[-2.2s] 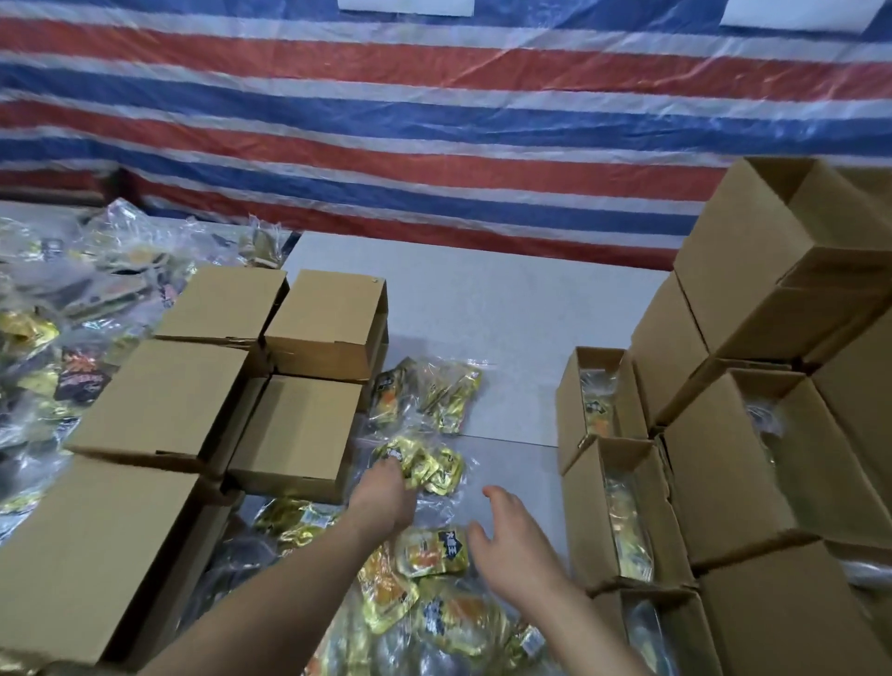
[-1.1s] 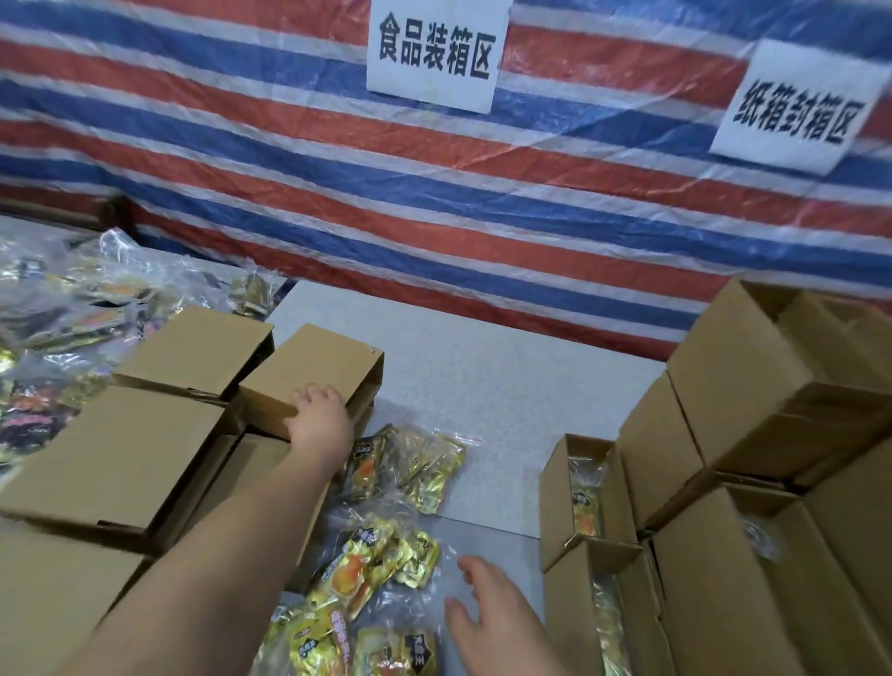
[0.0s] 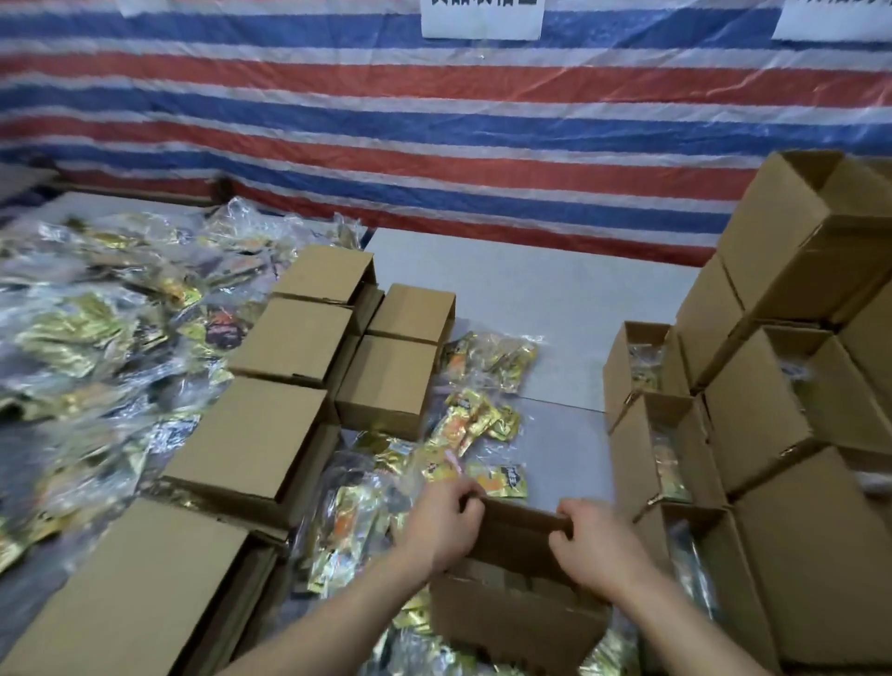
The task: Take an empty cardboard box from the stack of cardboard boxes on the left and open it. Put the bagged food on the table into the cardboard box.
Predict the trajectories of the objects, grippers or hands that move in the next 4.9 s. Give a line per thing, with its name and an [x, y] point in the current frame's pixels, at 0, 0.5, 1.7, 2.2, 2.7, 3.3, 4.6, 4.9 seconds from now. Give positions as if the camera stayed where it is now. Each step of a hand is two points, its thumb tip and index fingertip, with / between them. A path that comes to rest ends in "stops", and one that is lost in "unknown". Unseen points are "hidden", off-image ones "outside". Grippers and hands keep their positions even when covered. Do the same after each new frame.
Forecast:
small brown cardboard box: [519, 585] [509, 619] [520, 607] [526, 610] [523, 612] [544, 627] [519, 630] [518, 613]
clear bag of gold snack packets with black label: hidden [409, 542] [430, 554] [435, 559] [397, 501] [576, 439] [500, 592] [490, 611]
left hand: [475, 497]/[486, 506] [475, 544]/[486, 550] [458, 568]/[420, 521] [457, 575]/[443, 562] [394, 478]/[399, 470] [571, 379]/[578, 386] [473, 544]/[484, 551] [473, 541]/[477, 555]
right hand: [552, 530]/[558, 532] [549, 574]/[555, 575] [570, 575]/[570, 577] [576, 571]/[571, 570] [568, 563]/[565, 541] [600, 411]/[537, 407] [522, 638]/[503, 599] [518, 645]/[507, 600]

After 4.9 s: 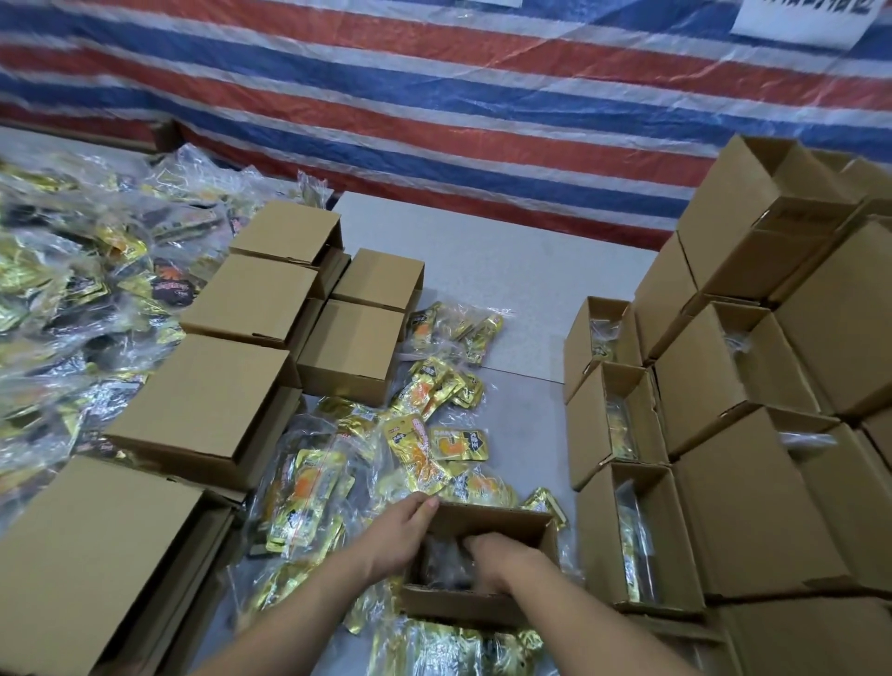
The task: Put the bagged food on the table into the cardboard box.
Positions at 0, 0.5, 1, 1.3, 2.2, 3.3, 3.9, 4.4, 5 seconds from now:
clear bag of gold snack packets with black label: [450, 565] [440, 571] [446, 568] [476, 567] [476, 567] [476, 567] hidden hidden hidden
clear bag of gold and orange snack packets: [414, 453] [414, 453] [414, 453] [414, 453] [420, 480] [599, 382] [454, 558] [458, 557] [450, 555]
left hand: [436, 498]/[440, 512] [438, 501]/[440, 519] [440, 500]/[442, 517] [406, 462]/[415, 441] [401, 475]/[423, 450] [542, 423]/[522, 365] [434, 502]/[443, 506] [436, 497]/[440, 511] [440, 494]/[447, 508]
right hand: [476, 594]/[467, 554] [434, 579]/[437, 602] [453, 562]/[466, 586] [495, 474]/[488, 492] [504, 481]/[505, 499] [561, 385]/[545, 361] [472, 570]/[469, 563] [489, 562]/[483, 568] [459, 550]/[464, 568]

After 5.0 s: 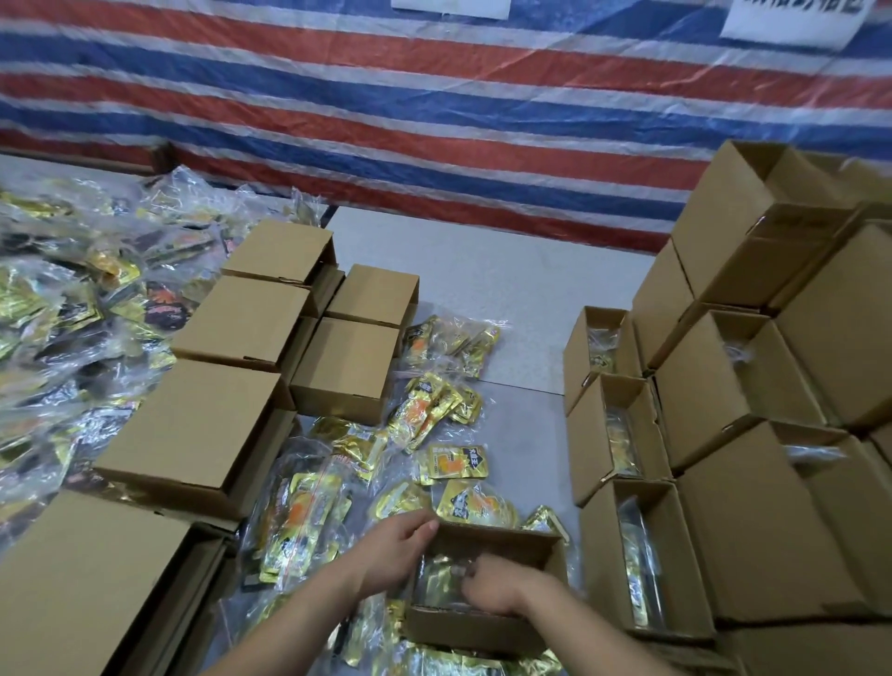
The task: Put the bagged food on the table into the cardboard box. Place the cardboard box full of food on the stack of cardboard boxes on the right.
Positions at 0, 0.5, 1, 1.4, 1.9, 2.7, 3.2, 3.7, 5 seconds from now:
small brown cardboard box: [485, 585] [483, 589] [483, 555] [512, 427] [604, 318] [631, 305] stops
clear bag of gold and orange snack packets: [449, 581] [480, 585] [486, 546] [520, 438] [612, 307] [638, 282] [638, 281] [638, 279] hidden
left hand: [436, 519]/[444, 533] [433, 520]/[442, 534] [417, 477]/[402, 468] [510, 438]/[487, 401] [590, 297]/[597, 299] [622, 288]/[624, 290] [626, 280]/[629, 289] [632, 260]/[601, 282] [294, 385]/[278, 369]
right hand: [457, 577]/[463, 595] [488, 518]/[483, 478] [510, 508]/[520, 520] [560, 427]/[557, 445] [656, 309]/[655, 301] [650, 287]/[656, 292] [647, 295]/[652, 296] [648, 289]/[653, 295] [373, 361]/[377, 348]

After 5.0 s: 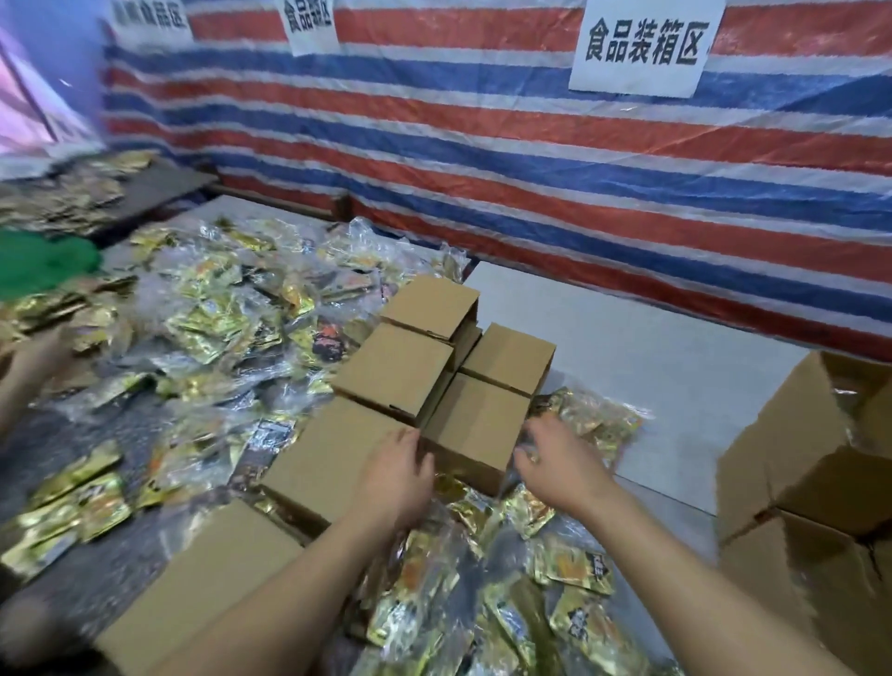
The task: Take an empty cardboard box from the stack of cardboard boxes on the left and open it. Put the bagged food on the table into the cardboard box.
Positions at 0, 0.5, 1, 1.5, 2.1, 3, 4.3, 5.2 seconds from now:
brown cardboard box: [334, 460] [376, 470] [599, 575] outside outside stops
clear bag of gold and orange snack packets: [545, 494] [545, 494] [545, 494] [545, 494] [545, 494] [555, 478] [788, 597] outside
left hand: [435, 451]/[420, 428] [369, 486]/[369, 447] [585, 501]/[578, 510] [589, 669]/[576, 668] [561, 538]/[555, 558] [555, 508]/[544, 464] [753, 515]/[769, 496] [527, 638]/[528, 631]
right hand: [518, 446]/[519, 429] [483, 461]/[487, 444] [646, 513]/[659, 524] outside [654, 649]/[651, 664] [643, 558]/[643, 570] [750, 525]/[716, 507] outside

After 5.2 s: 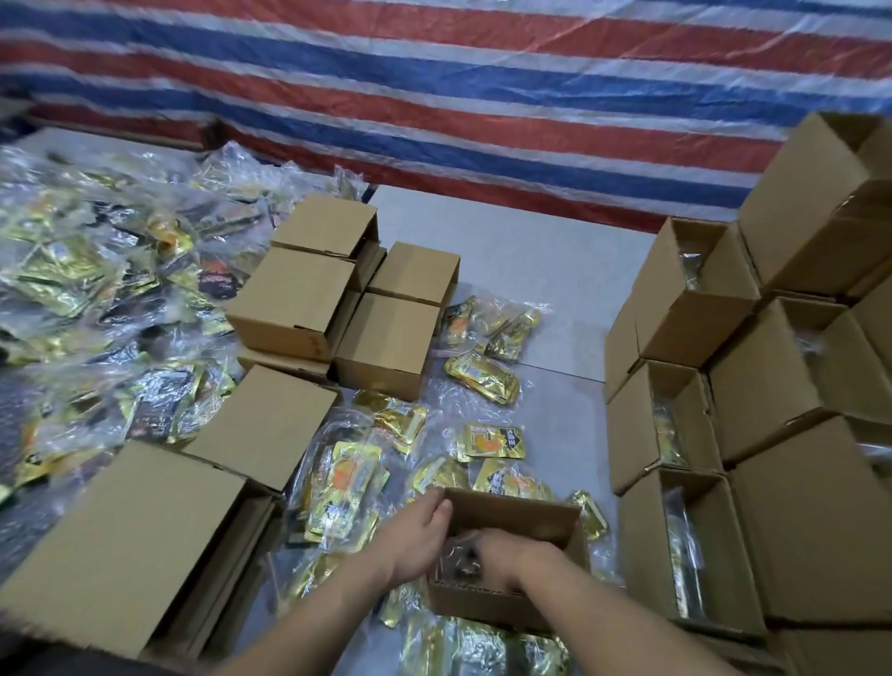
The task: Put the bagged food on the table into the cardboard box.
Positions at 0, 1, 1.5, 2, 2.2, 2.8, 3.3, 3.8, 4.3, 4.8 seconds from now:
clear bag of gold and orange snack packets: [467, 557] [467, 562] [478, 561] [507, 561] stops
clear bag of long gold snack packets: [341, 488] [341, 488] [341, 488] [350, 474] [355, 471] [360, 459] [411, 415] [525, 362] [609, 378] [525, 461]
left hand: [448, 496]/[451, 494] [455, 497]/[457, 503] [428, 471]/[426, 467] [381, 489]/[335, 454] [374, 491]/[332, 455] [352, 444]/[364, 470] [387, 360]/[416, 363] [493, 290]/[503, 268] [579, 311]/[583, 281] [468, 486]/[467, 472]
right hand: [477, 590]/[459, 558] [453, 554]/[447, 565] [476, 539]/[489, 540] [489, 435]/[505, 419] [491, 458]/[508, 447] [499, 434]/[498, 443] [462, 384]/[445, 398] [555, 309]/[491, 321] [654, 349]/[587, 326] [519, 511]/[506, 430]

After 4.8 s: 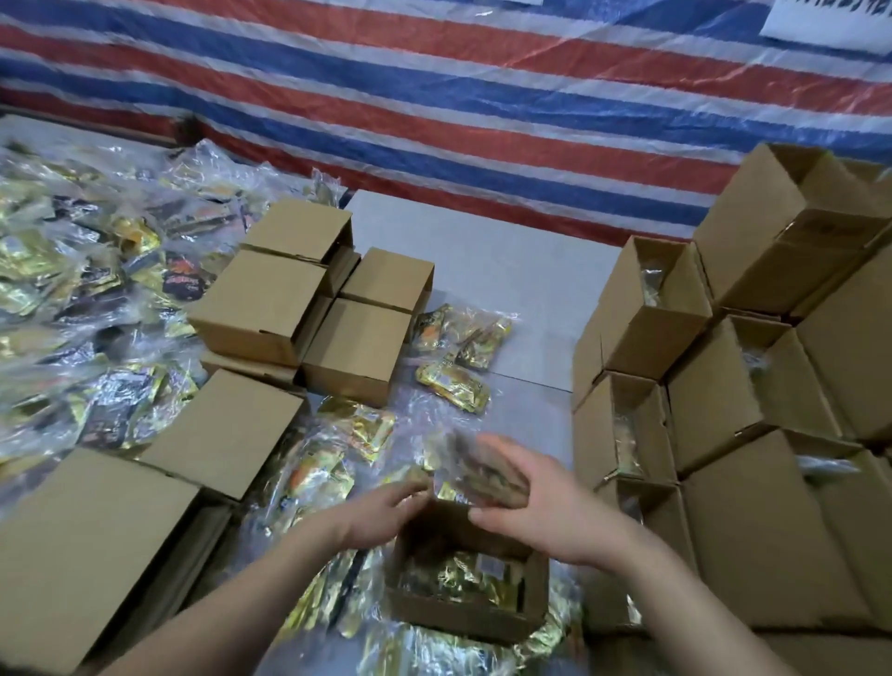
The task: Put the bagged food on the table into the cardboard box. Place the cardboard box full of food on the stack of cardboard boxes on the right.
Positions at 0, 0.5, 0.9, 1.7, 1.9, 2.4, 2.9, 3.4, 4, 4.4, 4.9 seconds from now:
brown cardboard box: [467, 571] [461, 566] [470, 569] [469, 566] [468, 565] [549, 417] [680, 394] [686, 388] [682, 389] [683, 383] [672, 387]
clear bag of long gold snack packets: [481, 471] [436, 557] [452, 566] [461, 568] [461, 570] [545, 431] [670, 391] [681, 385] [677, 383] [682, 353] [672, 377]
left hand: [428, 495]/[429, 481] [416, 489]/[427, 511] [428, 491]/[435, 510] [425, 489]/[434, 510] [423, 487]/[432, 498] [554, 428]/[510, 391] [636, 379]/[657, 386] [662, 367]/[644, 362] [678, 352]/[638, 351] [634, 339]/[616, 357] [403, 410]/[404, 431]
right hand: [469, 521]/[461, 440] [425, 589]/[431, 535] [419, 562]/[428, 595] [474, 521]/[475, 478] [486, 521]/[484, 517] [592, 423]/[588, 430] [729, 393]/[732, 397] [743, 391]/[745, 378] [728, 376]/[748, 360] [680, 350]/[688, 343] [512, 426]/[509, 425]

